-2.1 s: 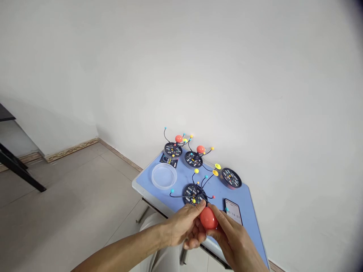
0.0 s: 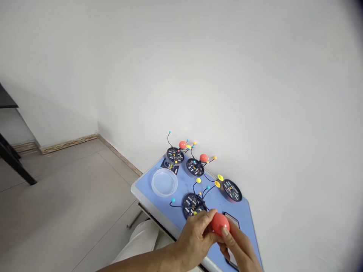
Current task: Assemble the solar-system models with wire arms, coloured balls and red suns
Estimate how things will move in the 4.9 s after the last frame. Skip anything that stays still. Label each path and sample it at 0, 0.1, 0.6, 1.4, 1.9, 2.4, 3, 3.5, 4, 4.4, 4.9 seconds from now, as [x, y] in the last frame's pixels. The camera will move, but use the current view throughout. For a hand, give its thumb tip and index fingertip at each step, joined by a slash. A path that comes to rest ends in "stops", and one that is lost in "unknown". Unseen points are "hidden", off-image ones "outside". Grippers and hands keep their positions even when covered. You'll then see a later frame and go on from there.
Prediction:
red sun ball: [220, 224] [215, 221] [210, 220] [214, 225] [212, 227] [211, 228] [207, 230] [208, 228] [212, 226] stops
left hand: [224, 230]/[222, 216] [223, 230]/[220, 212] [212, 218]/[218, 223] [208, 212]/[216, 231] [206, 208]/[211, 234] [206, 206]/[211, 239] [204, 204]/[205, 234] [206, 205]/[208, 237] [206, 206]/[213, 235] [210, 215]/[215, 222] [213, 223]/[220, 222]
right hand: [219, 223]/[211, 223] [216, 224]/[209, 217] [221, 229]/[214, 204] [220, 231]/[212, 213] [217, 233]/[209, 213] [214, 234]/[206, 213] [214, 236]/[202, 218] [210, 236]/[207, 217] [214, 233]/[212, 214] [215, 229]/[211, 220] [214, 227]/[209, 222]

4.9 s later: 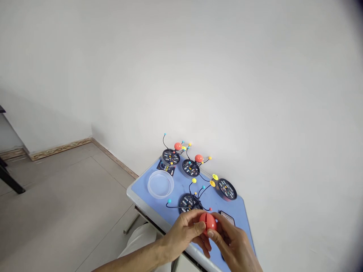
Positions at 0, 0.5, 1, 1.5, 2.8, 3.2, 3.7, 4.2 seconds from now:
red sun ball: [208, 224] [207, 224] [207, 222] [207, 221] [204, 221] [202, 222] [201, 223] [200, 227]
left hand: [208, 222]/[215, 220] [206, 219]/[215, 221] [204, 217]/[213, 222] [200, 212]/[212, 220] [201, 221]/[206, 211] [208, 232]/[208, 211] [208, 235]/[208, 213] [202, 235]/[205, 211]
right hand: [209, 225]/[205, 221] [208, 227]/[205, 219] [207, 227]/[204, 216] [208, 227]/[206, 214] [206, 226]/[204, 218] [202, 226]/[201, 219] [201, 227]/[199, 222] [199, 222]/[203, 234]

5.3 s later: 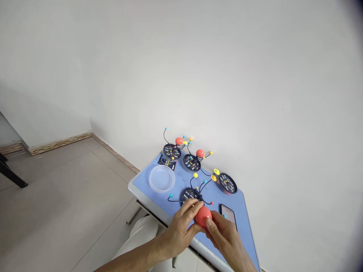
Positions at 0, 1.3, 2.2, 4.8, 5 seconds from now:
red sun ball: [204, 217] [204, 223] [215, 198] [207, 194] [206, 193]
left hand: [204, 226]/[205, 202] [212, 237]/[207, 231] [205, 195]/[203, 190] [198, 195]/[191, 208] [198, 195]/[192, 208]
right hand: [204, 217]/[205, 230] [205, 234]/[201, 209] [213, 203]/[209, 195] [204, 195]/[205, 195] [204, 197]/[204, 193]

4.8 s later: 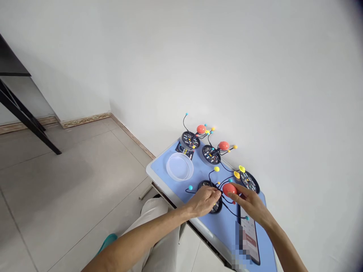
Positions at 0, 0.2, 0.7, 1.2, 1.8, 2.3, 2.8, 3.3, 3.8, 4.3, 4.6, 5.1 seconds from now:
black solar-system model base with wire arms and planets: [210, 197] [210, 197] [212, 197] [212, 197] [211, 197] [213, 198] [215, 199] [216, 200] [231, 210] [211, 197] stops
left hand: [221, 190]/[212, 201] [221, 190]/[212, 202] [224, 188]/[215, 201] [225, 193]/[220, 208] [227, 204]/[229, 201] [228, 204]/[230, 201] [229, 206]/[230, 202] [226, 209]/[232, 201] [219, 194]/[222, 193] [216, 191]/[214, 190] [217, 194]/[217, 193] [218, 194]/[220, 197]
right hand: [227, 190]/[226, 191] [227, 193]/[225, 189] [225, 194]/[222, 185] [223, 189]/[230, 196] [219, 187]/[229, 197] [221, 187]/[229, 195] [224, 189]/[227, 193] [222, 189]/[228, 193] [227, 190]/[228, 190] [229, 191]/[226, 187] [228, 191]/[223, 184] [229, 193]/[225, 191]

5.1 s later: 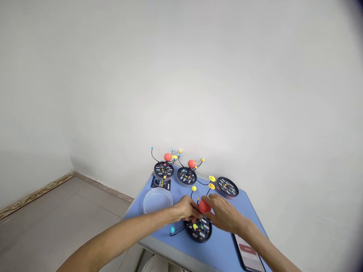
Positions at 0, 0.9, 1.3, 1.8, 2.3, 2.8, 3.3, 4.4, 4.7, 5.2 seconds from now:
red sun ball: [205, 206] [204, 206] [204, 207] [204, 205] [204, 206] [204, 206] [204, 206] [211, 213] [192, 200] [169, 191]
black solar-system model base with wire arms and planets: [199, 225] [197, 226] [198, 225] [198, 224] [197, 222] [197, 222] [197, 223] [203, 230] [186, 217] [164, 207]
left hand: [202, 218]/[204, 219] [205, 218]/[203, 219] [200, 217]/[204, 219] [203, 216]/[204, 217] [190, 200]/[189, 203] [181, 205]/[181, 215] [192, 209]/[189, 202] [188, 216]/[190, 219] [169, 207]/[173, 209] [150, 199]/[155, 200]
right hand: [208, 211]/[205, 211] [210, 209]/[208, 211] [210, 210]/[210, 212] [208, 214]/[209, 209] [220, 207]/[220, 209] [214, 232]/[212, 246] [214, 232]/[212, 238] [220, 241]/[217, 249] [202, 227]/[200, 235] [179, 215]/[178, 219]

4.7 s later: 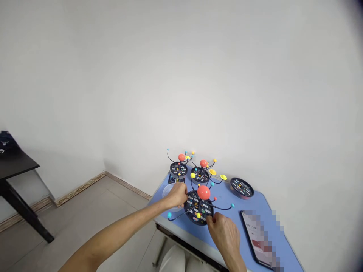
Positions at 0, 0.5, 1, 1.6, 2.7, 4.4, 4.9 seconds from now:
red sun ball: [204, 193] [183, 185] [196, 190] [192, 187] [192, 191] [191, 189] [195, 195]
black solar-system model base with wire arms and planets: [199, 208] [180, 199] [191, 206] [187, 203] [188, 206] [187, 204] [191, 212]
clear round plastic dish: [170, 193] hidden hidden [186, 212] [187, 214] [187, 212] [192, 220]
left hand: [184, 199]/[188, 201] [168, 192]/[172, 192] [178, 197]/[182, 198] [176, 196]/[178, 196] [176, 198]/[179, 198] [186, 195]/[180, 194] [189, 205]/[184, 203]
right hand: [213, 217]/[212, 225] [193, 206]/[193, 211] [206, 213]/[204, 219] [201, 210]/[200, 215] [203, 211]/[201, 215] [209, 213]/[211, 217] [249, 194]/[252, 195]

